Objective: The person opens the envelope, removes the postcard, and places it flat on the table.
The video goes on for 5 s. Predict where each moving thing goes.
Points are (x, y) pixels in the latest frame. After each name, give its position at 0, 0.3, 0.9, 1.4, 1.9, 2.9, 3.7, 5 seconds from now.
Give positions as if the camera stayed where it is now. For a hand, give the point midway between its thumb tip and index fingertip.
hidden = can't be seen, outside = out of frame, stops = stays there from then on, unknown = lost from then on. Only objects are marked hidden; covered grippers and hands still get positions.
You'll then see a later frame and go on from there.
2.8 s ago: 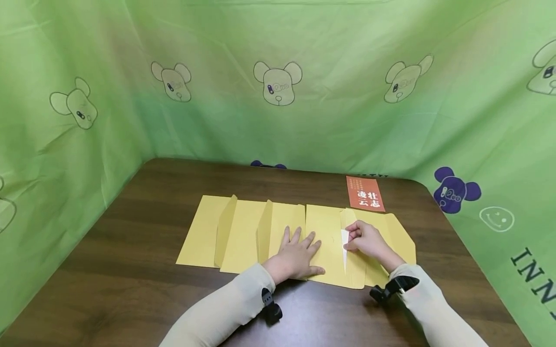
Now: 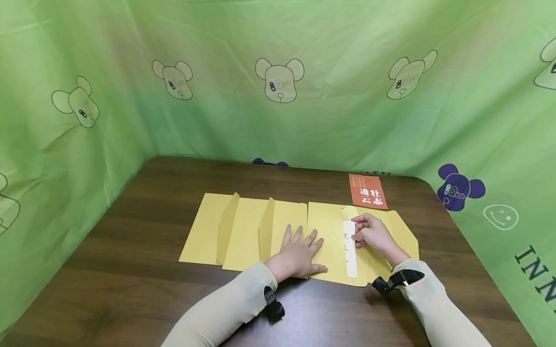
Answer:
white "TIME WILL TELL" postcard: (349, 249) (350, 249) (349, 250) (350, 250) (350, 248) (358, 247) (369, 240) (345, 191)
right hand: (367, 229) (366, 228) (367, 235) (367, 246) (368, 245) (385, 245) (401, 238) (378, 191)

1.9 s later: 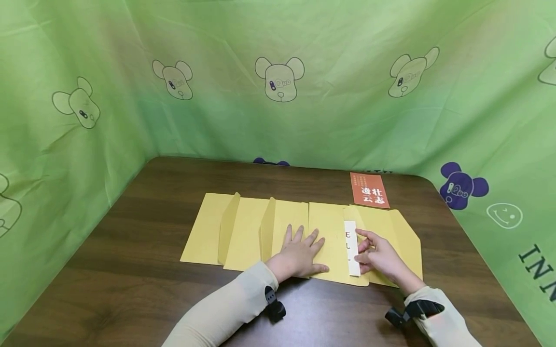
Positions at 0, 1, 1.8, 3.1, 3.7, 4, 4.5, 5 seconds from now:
white "TIME WILL TELL" postcard: (352, 248) (360, 247) (370, 240) (346, 190) (340, 180) (335, 181) (333, 184) (331, 186)
right hand: (369, 245) (387, 244) (403, 237) (380, 190) (373, 182) (366, 182) (362, 185) (361, 188)

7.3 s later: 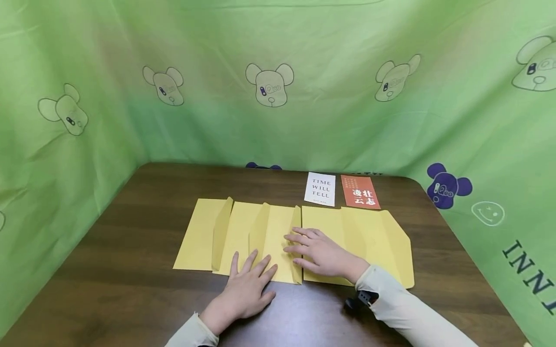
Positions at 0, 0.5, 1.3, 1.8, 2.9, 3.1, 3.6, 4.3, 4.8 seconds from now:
right hand: (303, 254) (318, 259) (325, 264) (315, 250) (318, 254) (319, 256) (318, 250) (320, 223) (320, 229)

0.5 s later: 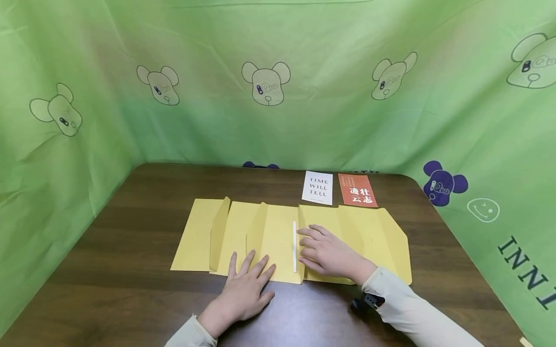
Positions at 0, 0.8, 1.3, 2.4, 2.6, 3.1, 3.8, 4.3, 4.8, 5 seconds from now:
right hand: (316, 258) (323, 263) (313, 249) (316, 253) (317, 255) (316, 249) (318, 222) (318, 228) (312, 235) (312, 235)

